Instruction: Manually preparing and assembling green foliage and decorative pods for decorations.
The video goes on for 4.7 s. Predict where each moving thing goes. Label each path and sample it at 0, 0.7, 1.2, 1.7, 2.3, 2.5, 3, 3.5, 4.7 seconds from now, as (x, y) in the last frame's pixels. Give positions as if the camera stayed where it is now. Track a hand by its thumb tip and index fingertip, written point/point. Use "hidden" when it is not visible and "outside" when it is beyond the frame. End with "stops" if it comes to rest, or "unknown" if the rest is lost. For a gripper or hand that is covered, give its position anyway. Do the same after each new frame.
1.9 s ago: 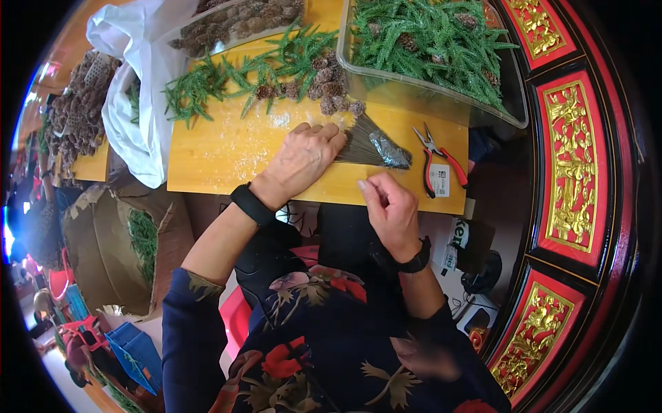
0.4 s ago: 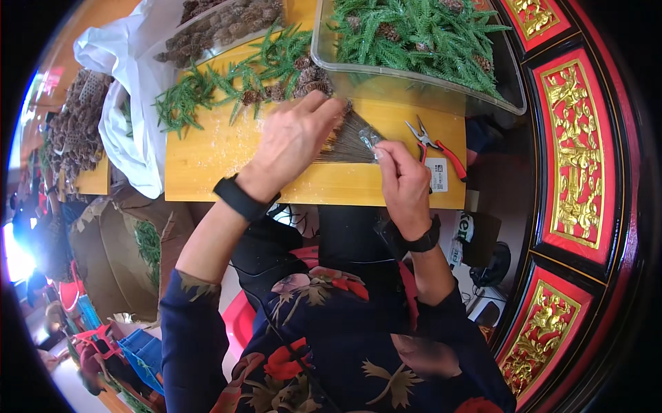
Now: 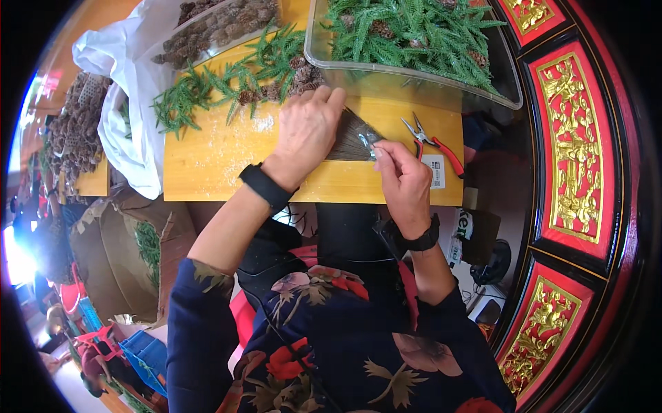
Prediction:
small frosted pine cone: hidden (261, 176) (263, 188) (258, 193) (256, 204) (254, 205) (252, 207) (261, 212) (262, 222)
thin dark wire: hidden (315, 132) (275, 197) (272, 206) (271, 211) (269, 216) (268, 216) (273, 223) (273, 220)
left hand: (331, 114)/(337, 102) (254, 181)/(257, 164) (254, 200)/(255, 168) (258, 211)/(249, 177) (267, 219)/(249, 186) (264, 221)/(246, 188) (258, 222)/(244, 188) (250, 221)/(263, 191) (243, 221)/(261, 198)
right hand: (380, 153)/(380, 147) (337, 139)/(335, 133) (297, 199)/(291, 194) (293, 211)/(289, 207) (291, 217)/(288, 213) (289, 221)/(286, 218) (289, 222)/(286, 219) stops

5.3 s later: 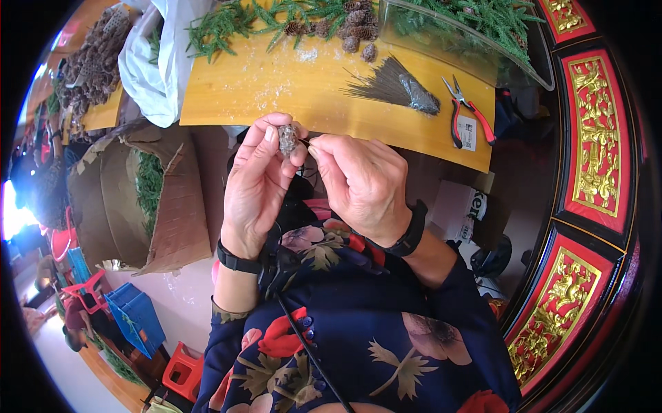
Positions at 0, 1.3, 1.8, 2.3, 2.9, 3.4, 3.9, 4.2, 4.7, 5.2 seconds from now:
small frosted pine cone: (288, 139) (289, 155) (298, 167) (298, 165) (303, 162) (292, 164) (286, 168) (285, 152) (286, 155) (297, 150)
thin dark wire: (304, 141) (303, 149) (311, 155) (288, 135) (304, 133) (303, 132) (290, 156) (289, 150) (289, 140) (297, 137)
left hand: (267, 130)/(287, 115) (267, 149)/(272, 148) (274, 150)/(289, 156) (285, 149)/(294, 153) (297, 152)/(303, 151) (291, 154)/(299, 158) (284, 158)/(295, 165) (295, 154)/(294, 154) (277, 150)/(284, 136) (289, 144)/(298, 127)
right hand: (321, 151)/(323, 146) (318, 144)/(319, 138) (328, 146)/(323, 143) (323, 147)/(316, 139) (304, 145)/(302, 145) (311, 150)/(305, 145) (307, 153)/(294, 147) (311, 150)/(303, 144) (312, 131)/(297, 124) (315, 140)/(306, 130)

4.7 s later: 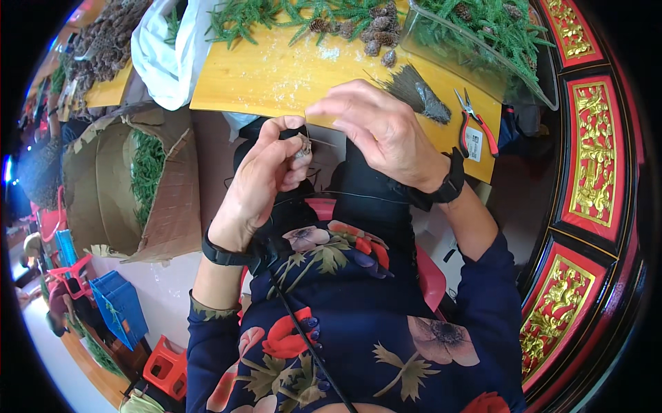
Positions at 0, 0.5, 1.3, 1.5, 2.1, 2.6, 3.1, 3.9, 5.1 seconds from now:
small frosted pine cone: (303, 147) (318, 142) (358, 96) (368, 112) (370, 131) (369, 131) (335, 107) (331, 140) hidden
green artificial fir sprig: hidden hidden outside outside outside (323, 16) (291, 48) (328, 87) (318, 107)
thin dark wire: (307, 132) (319, 129) (374, 74) hidden hidden hidden hidden hidden hidden
left hand: (295, 141)/(302, 128) (311, 135)/(318, 120) (343, 65)/(339, 51) (356, 17)/(361, 14) outside outside/(286, 3) (259, 72)/(271, 61) (301, 104)/(302, 76) (306, 111)/(314, 107)
right hand: (334, 125)/(321, 116) (337, 134)/(331, 123) (373, 91)/(368, 88) (386, 104)/(380, 104) (385, 122)/(380, 121) (386, 122)/(381, 121) (353, 88)/(351, 85) (339, 129)/(343, 122) (335, 113)/(343, 105)

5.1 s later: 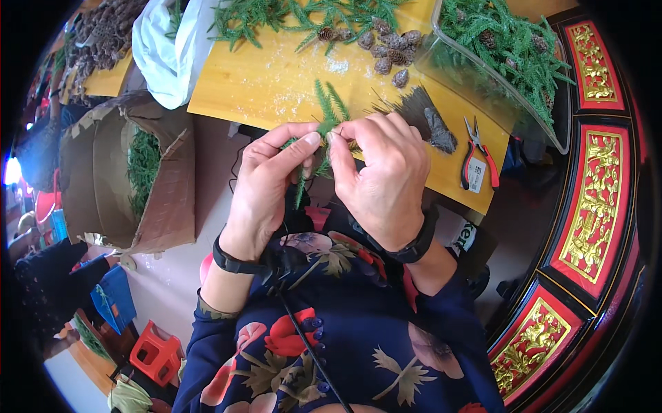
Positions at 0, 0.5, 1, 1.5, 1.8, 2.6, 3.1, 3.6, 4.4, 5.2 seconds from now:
small frosted pine cone: hidden (326, 144) (334, 143) (333, 159) (332, 168) (322, 196) (325, 181) (321, 185) (315, 191) (311, 184)
green artificial fir sprig: (322, 142) (315, 134) (325, 142) (333, 136) (327, 146) (316, 191) (327, 177) (336, 167) (320, 186) (324, 174)
thin dark wire: hidden hidden (311, 122) (322, 120) (325, 135) hidden hidden hidden (327, 155) hidden
left hand: (309, 135)/(317, 131) (294, 131)/(307, 121) (308, 137)/(320, 126) (327, 141)/(330, 132) (325, 149)/(325, 148) (330, 175)/(334, 176) (331, 165)/(331, 163) (333, 161)/(335, 157) (318, 168)/(328, 162) (310, 167)/(311, 165)
right hand: (339, 141)/(347, 135) (334, 157)/(331, 129) (336, 154)/(336, 132) (339, 158)/(343, 146) (352, 157)/(349, 138) (345, 162)/(331, 157) (353, 154)/(345, 141) (361, 156)/(354, 145) (350, 154)/(338, 143) (351, 148)/(359, 129)

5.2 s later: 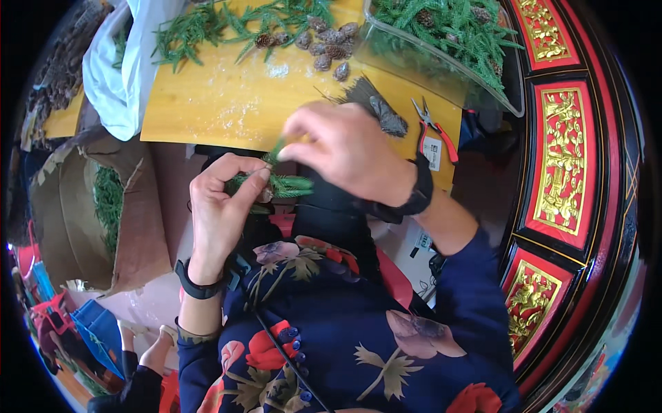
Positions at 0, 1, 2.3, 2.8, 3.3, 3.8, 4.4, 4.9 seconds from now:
small frosted pine cone: (265, 193) (258, 203) (240, 206) (238, 189) (240, 195) (242, 202) (248, 203) (241, 211)
green artificial fir sprig: (273, 182) (264, 187) (241, 195) (243, 185) (238, 184) (246, 191) (254, 194) (251, 200)
red-handled pliers: (429, 127) (341, 174) (270, 187) (245, 171) (262, 180) (269, 187) (276, 189) (276, 193)
left hand: (261, 176)/(262, 175) (245, 192)/(250, 181) (220, 196)/(225, 187) (216, 184)/(222, 172) (215, 194)/(219, 184) (223, 195)/(226, 187) (229, 198)/(232, 189) (227, 197)/(228, 201)
right hand: (298, 151)/(304, 130) (354, 187)/(354, 167) (304, 195)/(294, 176) (288, 140)/(269, 123) (294, 193)/(271, 169) (303, 200)/(276, 179) (303, 201)/(288, 186) (305, 202)/(300, 188)

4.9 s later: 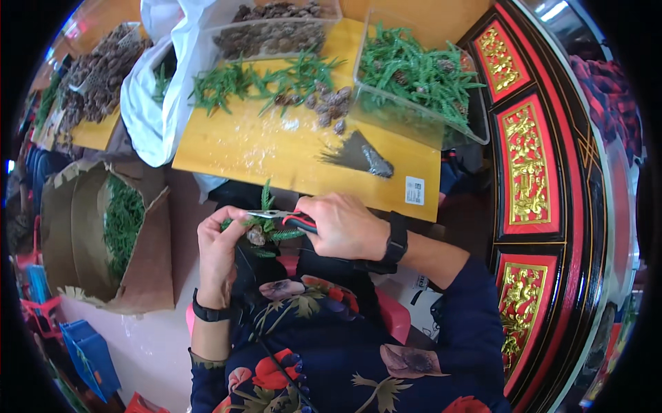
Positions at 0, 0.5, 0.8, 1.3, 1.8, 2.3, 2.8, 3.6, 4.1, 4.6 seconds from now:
small frosted pine cone: (255, 235) (267, 242) (345, 78) (404, 54) stops
green artificial fir sprig: (265, 227) (270, 229) (332, 68) (405, 63) (405, 63) hidden hidden hidden hidden hidden
red-handled pliers: (288, 217) (301, 214) (400, 96) (426, 154) (413, 168) stops
small brown pine cone: (280, 100) (280, 100) (280, 100) (280, 100) (280, 100) (280, 100) (280, 100) (273, 112) (274, 154) (273, 167)
left hand: (247, 217)/(248, 220) (267, 232)/(266, 223) (247, 209)/(240, 186) (280, 181)/(275, 166) (310, 141)/(313, 137) (304, 140)/(300, 137) (277, 95)/(277, 82) (268, 115)/(268, 109) (264, 162)/(268, 139) (262, 176)/(266, 148)
right hand: (311, 228)/(307, 217) (330, 219)/(324, 208) (400, 112)/(402, 102) (417, 163)/(427, 148) (403, 181)/(421, 165) (363, 175)/(369, 161) (341, 163)/(343, 159) (351, 154)/(352, 150) (326, 163)/(328, 160) (301, 182)/(302, 175)

